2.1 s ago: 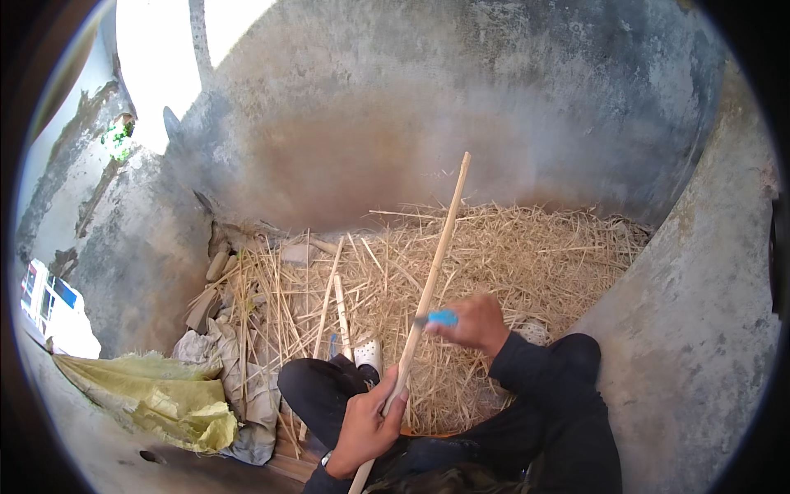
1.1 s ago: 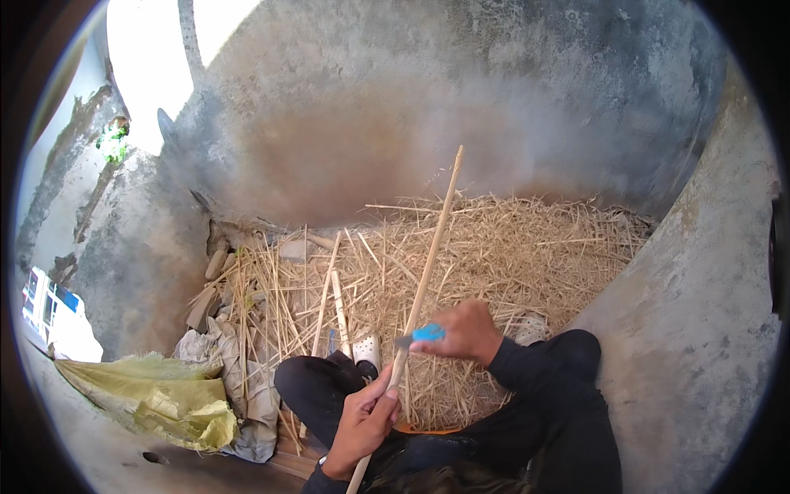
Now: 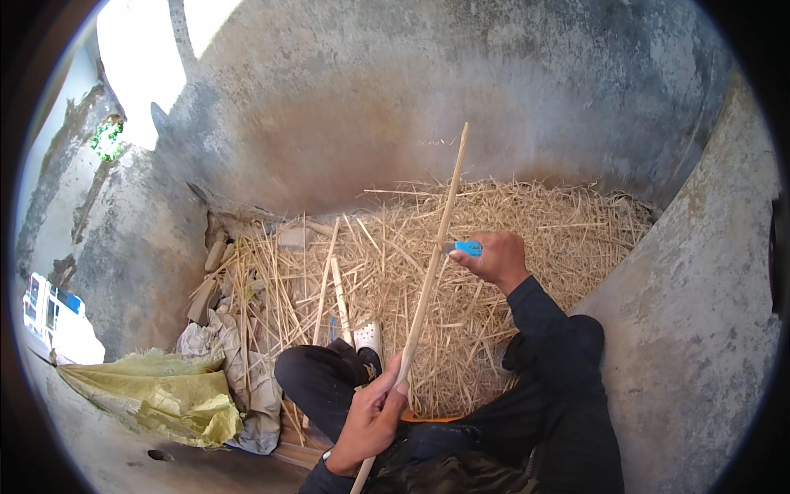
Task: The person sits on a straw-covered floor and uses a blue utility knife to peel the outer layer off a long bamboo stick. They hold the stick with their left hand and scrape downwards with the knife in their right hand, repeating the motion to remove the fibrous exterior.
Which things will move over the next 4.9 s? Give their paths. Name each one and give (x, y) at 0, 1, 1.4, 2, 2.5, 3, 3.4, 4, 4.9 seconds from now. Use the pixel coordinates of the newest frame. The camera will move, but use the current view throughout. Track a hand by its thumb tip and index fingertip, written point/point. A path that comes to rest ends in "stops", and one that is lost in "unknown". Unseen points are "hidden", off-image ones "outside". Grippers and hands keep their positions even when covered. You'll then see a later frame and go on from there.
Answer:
long bamboo stick: (421, 309) (412, 317) (396, 309) (402, 314) (405, 312) (406, 310) (413, 312) (438, 323) (404, 313)
blue utility knife: (467, 248) (523, 199) (431, 281) (442, 258) (433, 286) (436, 281) (453, 248) (500, 193) (437, 278)
left hand: (407, 386)/(402, 353) (387, 398)/(389, 372) (383, 374)/(385, 349) (393, 383)/(389, 356) (392, 389)/(389, 362) (394, 381)/(390, 350) (394, 391)/(391, 361) (404, 429)/(403, 399) (387, 383)/(388, 356)
right hand: (448, 257)/(483, 257) (506, 191)/(529, 220) (416, 290)/(451, 291) (425, 276)/(458, 281) (416, 303)/(451, 301) (420, 299)/(452, 285) (437, 259)/(469, 259) (491, 189)/(517, 207) (421, 292)/(457, 290)

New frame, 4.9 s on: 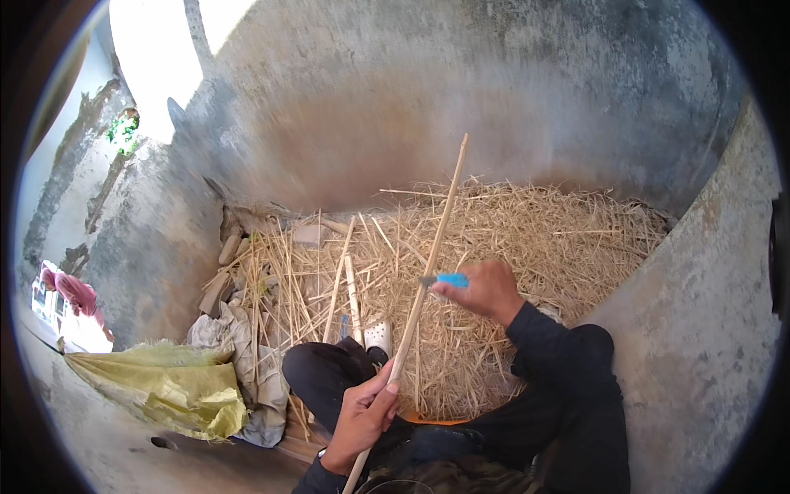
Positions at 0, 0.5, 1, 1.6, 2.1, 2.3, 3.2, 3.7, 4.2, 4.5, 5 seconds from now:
long bamboo stick: (415, 315) (419, 312) (448, 319) (419, 318) (417, 305) (418, 310) (413, 299) (444, 316) (405, 306) (413, 311) (423, 311)
blue utility knife: (449, 280) (453, 277) (506, 211) (542, 196) (449, 286) (452, 279) (439, 313) (517, 204) (447, 304) (450, 287) (462, 272)
left hand: (393, 383)/(396, 357) (401, 383)/(401, 356) (417, 407)/(419, 376) (388, 409)/(394, 381) (393, 377)/(402, 350) (391, 380)/(402, 355) (382, 382)/(393, 356) (400, 409)/(411, 383) (380, 378)/(389, 354) (388, 381)/(397, 358) (400, 388)/(406, 360)
right hand: (433, 294)/(469, 294) (434, 298)/(466, 293) (493, 211)/(518, 231) (532, 188)/(549, 221) (432, 304)/(468, 301) (435, 291)/(469, 292) (427, 319)/(463, 310) (503, 200)/(525, 225) (430, 324)/(464, 312) (432, 310)/(464, 305) (447, 278)/(480, 280)

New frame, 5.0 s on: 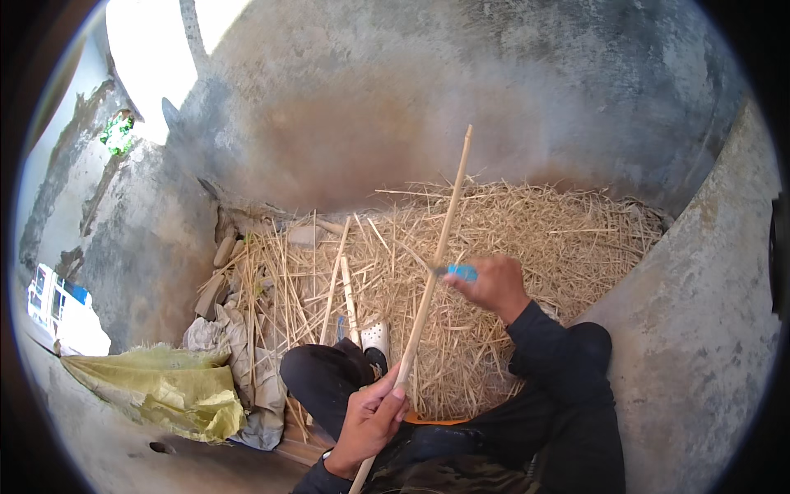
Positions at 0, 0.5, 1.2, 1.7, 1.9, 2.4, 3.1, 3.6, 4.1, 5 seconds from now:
long bamboo stick: (422, 311) (434, 318) (418, 316) (419, 320) (424, 313) (433, 318) (462, 329) (408, 309) (419, 306) (413, 315)
blue utility knife: (460, 272) (471, 254) (435, 331) (459, 270) (446, 315) (463, 286) (526, 191) (453, 276) (443, 311) (441, 310)
left hand: (401, 389)/(406, 361) (405, 401)/(412, 374) (392, 395)/(398, 369) (400, 402)/(399, 371) (400, 399)/(401, 368) (409, 411)/(410, 378) (419, 435)/(425, 409) (384, 392)/(390, 365) (391, 391)/(398, 364) (391, 403)/(391, 373)
right hand: (445, 279)/(478, 280) (454, 262)/(483, 271) (424, 334)/(459, 320) (437, 291)/(469, 294) (431, 315)/(464, 310) (449, 287)/(480, 292) (517, 186)/(540, 208) (441, 283)/(472, 286) (426, 325)/(463, 309) (426, 313)/(458, 307)

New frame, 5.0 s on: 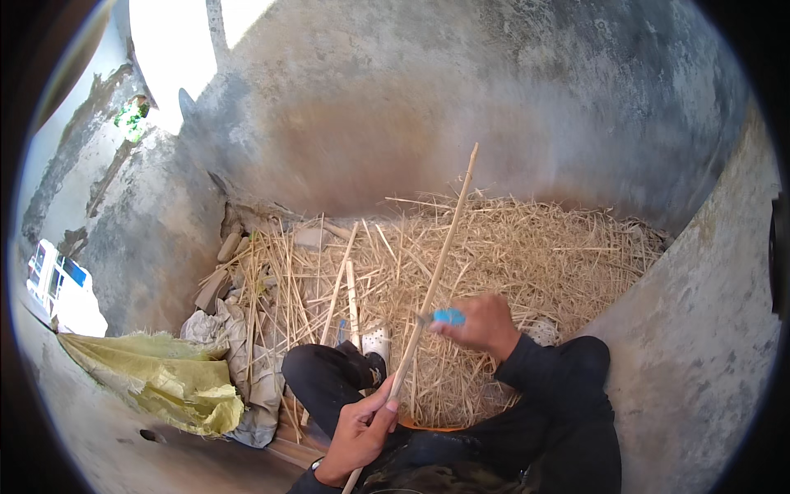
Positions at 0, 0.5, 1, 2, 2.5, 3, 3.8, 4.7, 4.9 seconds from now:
long bamboo stick: (421, 320) (432, 319) (436, 332) (423, 327) (429, 319) (457, 337) (419, 329) (424, 323) (436, 317)
blue utility knife: (447, 317) (460, 297) (481, 260) (459, 296) (450, 322) (537, 219) (447, 316) (473, 269) (490, 248)
left hand: (395, 405)/(396, 376) (407, 404)/(406, 374) (405, 428)/(406, 397) (392, 401)/(406, 385) (395, 399)/(412, 387) (408, 430)/(421, 410) (397, 404)/(404, 381) (400, 405)/(403, 379) (403, 406)/(408, 378)
right hand: (433, 319)/(463, 315) (444, 308)/(478, 302) (472, 258)/(492, 278) (439, 319)/(470, 316) (438, 329)/(465, 325) (524, 207)/(538, 236) (434, 326)/(468, 320) (456, 279)/(492, 273) (472, 256)/(504, 255)

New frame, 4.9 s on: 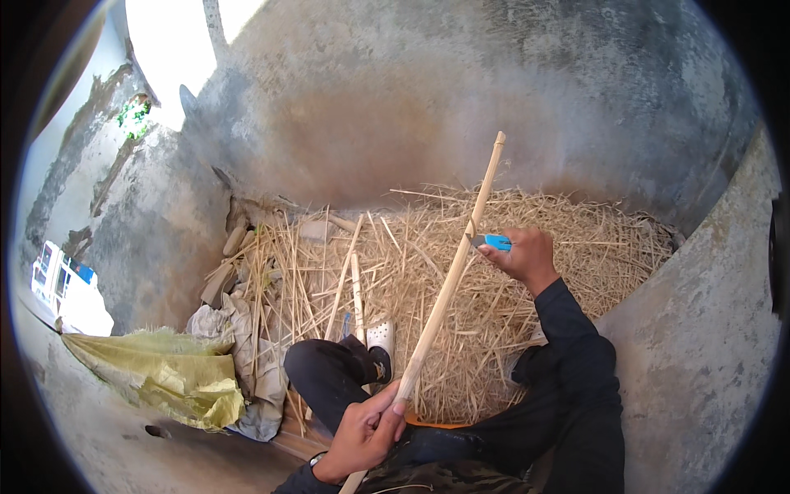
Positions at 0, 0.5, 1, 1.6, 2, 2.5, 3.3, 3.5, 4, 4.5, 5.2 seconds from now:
long bamboo stick: (437, 315) (479, 324) (423, 311) (433, 321) (439, 319) (432, 322) (432, 314) (445, 325) (464, 338) (433, 332) (415, 322)
blue utility knife: (495, 242) (554, 199) (474, 277) (484, 257) (494, 245) (464, 289) (455, 310) (499, 246) (537, 212) (500, 255) (435, 335)
left hand: (402, 406)/(408, 377) (421, 428)/(431, 404) (392, 397)/(398, 374) (399, 406)/(405, 381) (399, 418)/(407, 391) (393, 403)/(402, 381) (396, 402)/(410, 373) (403, 414)/(416, 384) (413, 439)/(423, 408) (391, 428)/(399, 400) (393, 400)/(393, 366)
right hand: (476, 250)/(510, 250) (545, 193)/(563, 213) (463, 285)/(488, 291) (464, 270)/(493, 278) (479, 248)/(507, 263) (454, 296)/(482, 294) (444, 316)/(476, 309) (476, 259)/(503, 268) (520, 204)/(536, 229) (481, 263)/(504, 275) (427, 344)/(466, 329)

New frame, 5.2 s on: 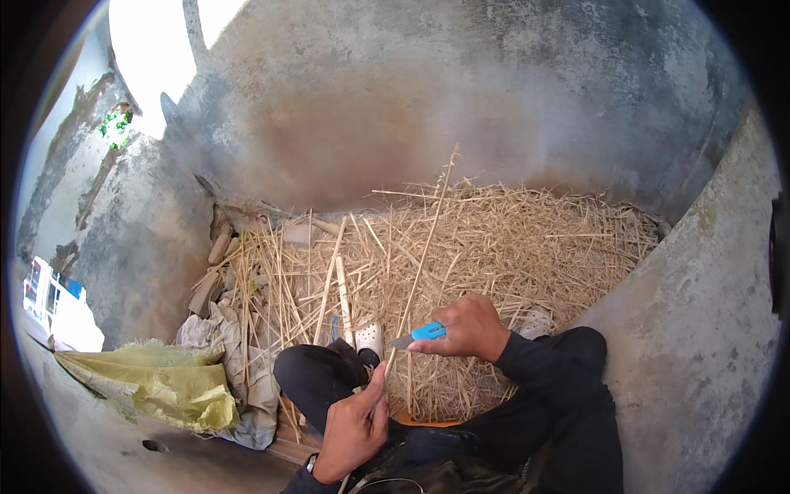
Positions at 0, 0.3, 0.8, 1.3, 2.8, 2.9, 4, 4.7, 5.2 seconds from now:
long bamboo stick: (404, 321) (407, 326) (403, 328) (394, 339) (397, 327) (400, 326) (428, 332) (406, 314) (412, 321)
blue utility knife: (425, 333) (425, 332) (433, 311) (431, 299) (428, 294) (425, 310) (565, 202) (422, 320) (447, 270)
left hand: (386, 401)/(384, 367) (383, 408)/(386, 373) (385, 401)/(386, 366) (376, 419)/(377, 388) (384, 403)/(380, 377) (386, 402)/(381, 376) (395, 443)/(396, 414) (385, 400)/(386, 374) (389, 414)/(388, 385)
right hand: (417, 343)/(455, 327) (413, 347)/(444, 333) (420, 326)/(457, 307) (419, 310)/(453, 307) (416, 307)/(449, 305) (414, 316)/(446, 310) (546, 186)/(556, 218) (415, 316)/(450, 307) (432, 283)/(466, 288)

